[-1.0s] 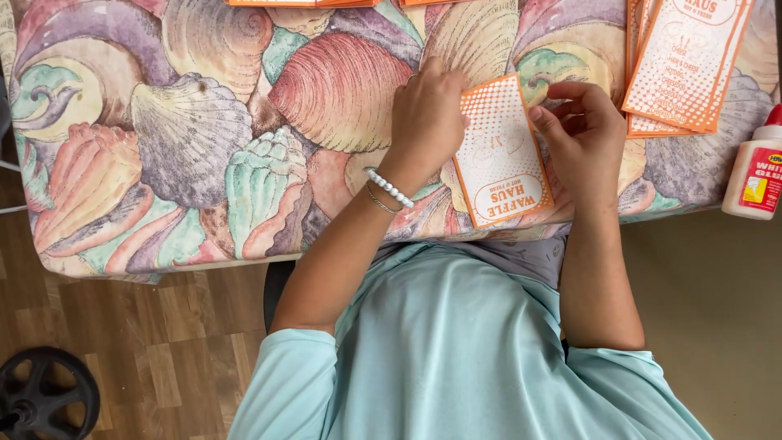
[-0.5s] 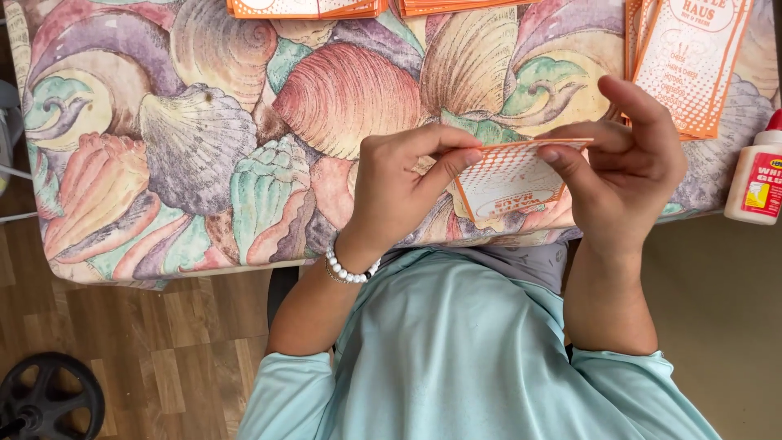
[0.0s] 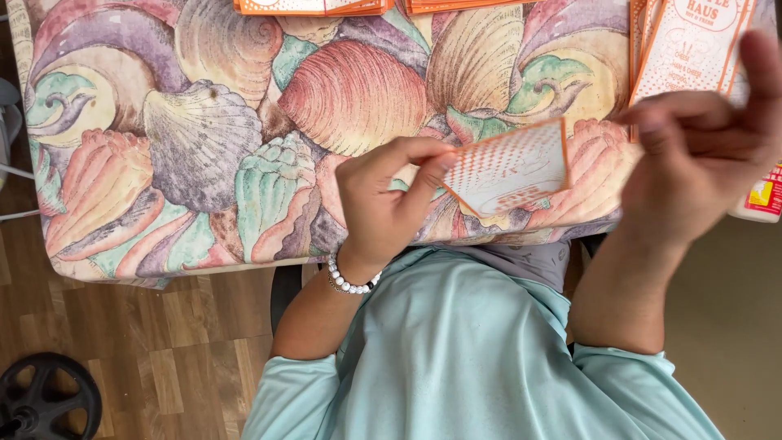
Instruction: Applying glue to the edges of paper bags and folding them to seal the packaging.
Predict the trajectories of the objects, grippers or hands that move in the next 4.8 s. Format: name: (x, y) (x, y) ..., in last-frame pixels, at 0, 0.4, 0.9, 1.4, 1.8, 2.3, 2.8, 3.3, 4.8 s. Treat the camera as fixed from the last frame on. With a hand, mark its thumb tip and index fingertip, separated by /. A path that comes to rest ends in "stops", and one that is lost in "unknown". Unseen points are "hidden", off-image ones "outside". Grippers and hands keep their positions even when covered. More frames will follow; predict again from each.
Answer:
orange and white Waffle Haus paper bag: (508, 167) (520, 150) (543, 168) (537, 175) (530, 164) (521, 176) (527, 189) (475, 167) (496, 164)
left hand: (446, 154)/(445, 152) (431, 168)/(417, 125) (454, 150)/(451, 137) (450, 159)/(445, 157) (444, 150)/(442, 147) (454, 160)/(454, 167) (455, 173)/(456, 174) (390, 154)/(388, 161) (436, 167)/(442, 141)
right hand: (643, 107)/(741, 49) (586, 144)/(666, 92) (630, 147)/(730, 105) (634, 143)/(735, 90) (619, 133)/(699, 76) (471, 146)/(498, 169) (577, 148)/(583, 160) (591, 152)/(630, 60) (542, 119)/(537, 97)

